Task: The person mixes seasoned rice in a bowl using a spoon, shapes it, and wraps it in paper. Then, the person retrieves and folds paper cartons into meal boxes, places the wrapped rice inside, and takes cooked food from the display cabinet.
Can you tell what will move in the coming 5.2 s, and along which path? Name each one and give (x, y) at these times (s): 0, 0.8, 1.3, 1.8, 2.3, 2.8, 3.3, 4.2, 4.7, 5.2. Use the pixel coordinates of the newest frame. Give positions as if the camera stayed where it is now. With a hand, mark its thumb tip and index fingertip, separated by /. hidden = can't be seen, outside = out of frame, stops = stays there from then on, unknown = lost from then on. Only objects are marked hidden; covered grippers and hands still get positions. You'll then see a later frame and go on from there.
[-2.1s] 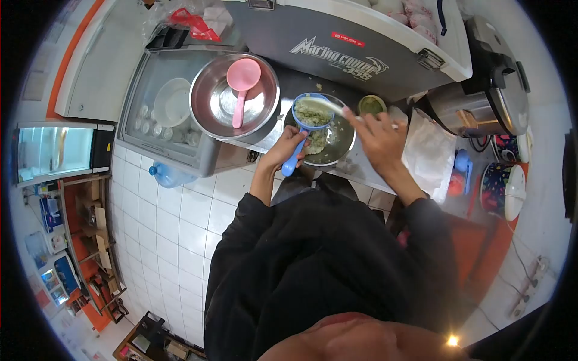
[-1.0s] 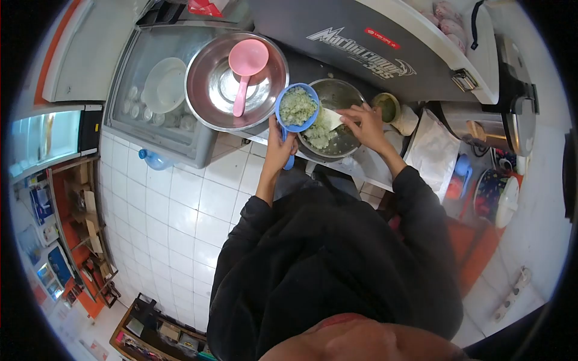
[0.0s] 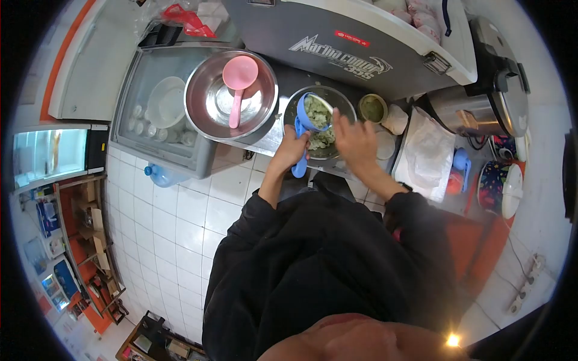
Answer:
blue plastic scoop: (309, 120) (289, 118) (274, 124) (280, 124) (278, 121) (316, 124) (294, 117) (290, 124) (296, 125) (274, 122)
white rice paddle: (326, 106) (342, 101) (329, 106) (327, 133) (341, 123) (334, 114) (358, 105) (333, 101) (333, 137) (329, 117)
portion of green seasoned rice: (317, 113) (291, 111) (272, 119) (279, 119) (279, 115) (323, 115) (295, 109) (292, 119) (299, 121) (275, 115)
left hand: (309, 132)/(302, 133) (289, 136)/(287, 128) (294, 135)/(288, 133) (295, 135)/(293, 134) (283, 135)/(282, 133) (321, 134)/(318, 135) (296, 132)/(299, 136) (295, 135)/(291, 131) (298, 137)/(295, 129) (283, 135)/(280, 131)
right hand: (344, 130)/(338, 111) (365, 126)/(357, 102) (352, 109)/(337, 103) (335, 139)/(333, 132) (355, 131)/(352, 118) (337, 152)/(336, 125) (366, 127)/(367, 106) (362, 110)/(347, 100) (347, 141)/(343, 136) (343, 128)/(339, 121)

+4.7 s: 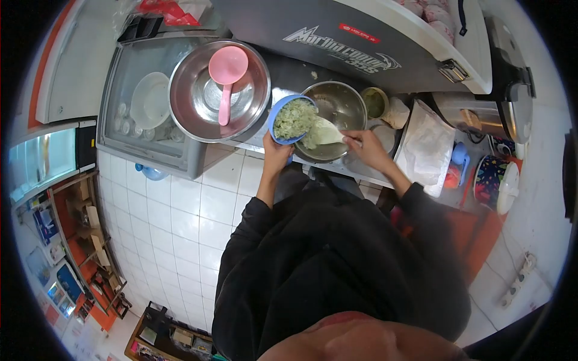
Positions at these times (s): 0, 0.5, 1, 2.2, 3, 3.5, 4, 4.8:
blue plastic scoop: (291, 124) (267, 120) (309, 110) (306, 114) (274, 119) (284, 124) (270, 117) (306, 110)
white rice paddle: (331, 134) (327, 115) (337, 107) (323, 111) (320, 117) (342, 130) (320, 112) (324, 111)
portion of green seasoned rice: (294, 119) (268, 113) (319, 102) (308, 104) (273, 113) (287, 120) (270, 110) (313, 103)
left hand: (294, 136)/(290, 128) (278, 134)/(273, 130) (314, 130)/(308, 126) (314, 134)/(308, 129) (290, 133)/(281, 127) (287, 137)/(283, 129) (280, 131)/(279, 130) (310, 126)/(303, 122)
right hand: (345, 140)/(342, 133) (342, 128)/(338, 119) (350, 142)/(349, 119) (334, 149)/(333, 127) (343, 141)/(331, 125) (364, 136)/(355, 130) (338, 128)/(330, 118) (329, 153)/(332, 129)

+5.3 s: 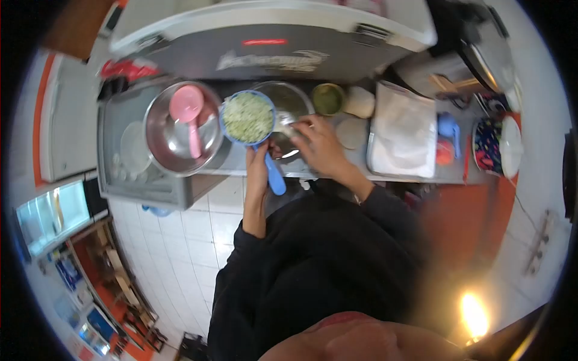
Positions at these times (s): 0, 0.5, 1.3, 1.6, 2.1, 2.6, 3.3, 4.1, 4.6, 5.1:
blue plastic scoop: (251, 125) (393, 136) (407, 134) (414, 117) (273, 116) (278, 118) stops
white rice paddle: (287, 129) (309, 135) stops
portion of green seasoned rice: (247, 117) (393, 130) (398, 132) (399, 133) (399, 133) (399, 133) (399, 138) stops
white wrapping paper sheet: (404, 131) (404, 131) (404, 131) (404, 131) (404, 131) (403, 134) (403, 151) (396, 147) stops
left hand: (266, 140)/(269, 137) (401, 153)/(397, 144) (394, 160)/(394, 149) (394, 162)/(393, 151) (384, 179)/(388, 171) (415, 108)/(413, 98) (428, 142)/(428, 131) (411, 157)/(404, 148) (403, 145)/(394, 142) (395, 143)/(395, 133)
right hand: (297, 141)/(294, 126) (412, 161)/(406, 150) (430, 151)/(427, 138) (434, 142)/(440, 130) (329, 118)/(319, 103) (431, 118)/(433, 107) (431, 144)/(432, 142) (423, 131)/(424, 129) (420, 133)/(422, 129) (418, 131)/(419, 124)

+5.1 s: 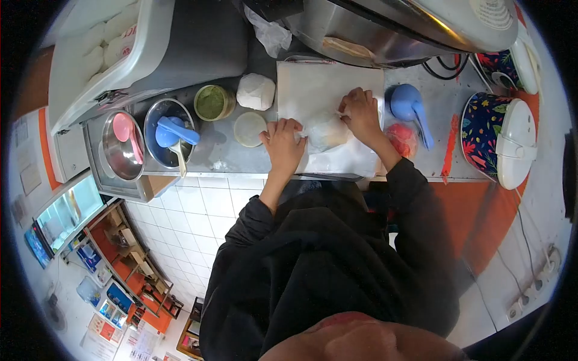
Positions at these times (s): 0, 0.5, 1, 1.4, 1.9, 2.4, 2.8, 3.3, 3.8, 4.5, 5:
portion of green seasoned rice: (325, 130) (327, 132) (328, 134) (326, 132) (330, 145) (321, 154) (249, 210) (269, 278) (323, 300) hidden hidden
white wrapping paper sheet: (325, 130) (328, 132) (328, 133) (327, 131) (331, 145) (321, 151) (250, 205) (271, 273) (326, 294) hidden hidden
left hand: (303, 138)/(297, 127) (297, 156)/(305, 139) (297, 151)/(306, 144) (307, 133)/(308, 124) (319, 123)/(318, 117) (320, 162)/(319, 143) (247, 268)/(264, 238) (262, 292)/(269, 284) (251, 296)/(261, 284) (170, 264)/(170, 258) (74, 229)/(73, 225)
right hand: (346, 117)/(345, 108) (358, 140)/(345, 126) (365, 139)/(350, 134) (344, 126)/(336, 119) (344, 152)/(343, 142) (348, 159)/(343, 157) (264, 221)/(274, 210) (244, 299)/(268, 314) (307, 304)/(318, 315) (229, 264)/(230, 269) (71, 264)/(67, 263)

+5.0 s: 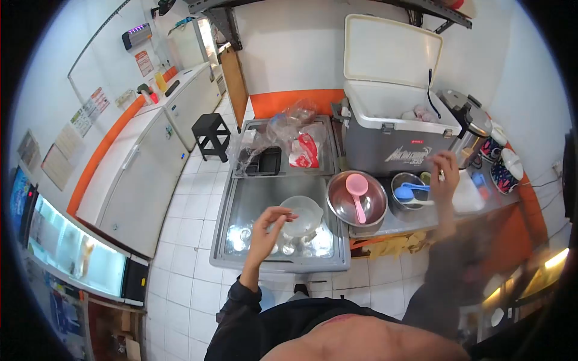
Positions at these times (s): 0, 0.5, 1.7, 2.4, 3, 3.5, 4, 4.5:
left hand: (289, 219)/(293, 213) (239, 187)/(245, 185) (384, 257)/(389, 262) (386, 307)/(392, 300) (188, 327)/(189, 305) (181, 347)/(181, 329) (166, 355)/(164, 332) (234, 322)/(239, 302)
right hand: (437, 164)/(433, 160) (358, 54)/(353, 50) (406, 295)/(403, 294) (410, 299)/(408, 294) outside/(225, 344) outside/(197, 346) outside outside

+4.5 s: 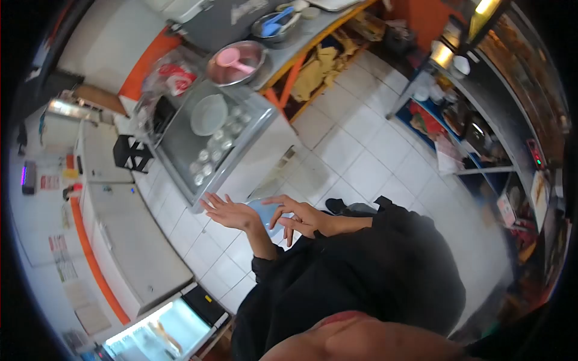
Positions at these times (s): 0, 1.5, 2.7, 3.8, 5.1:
left hand: (207, 213)/(202, 198) (318, 61)/(311, 56) (291, 43)/(290, 43) (284, 44)/(282, 45) (286, 60)/(283, 62)
right hand: (283, 223)/(266, 207) (337, 61)/(335, 61) (321, 57)/(319, 51) (320, 61)/(316, 52) (308, 51)/(305, 46)

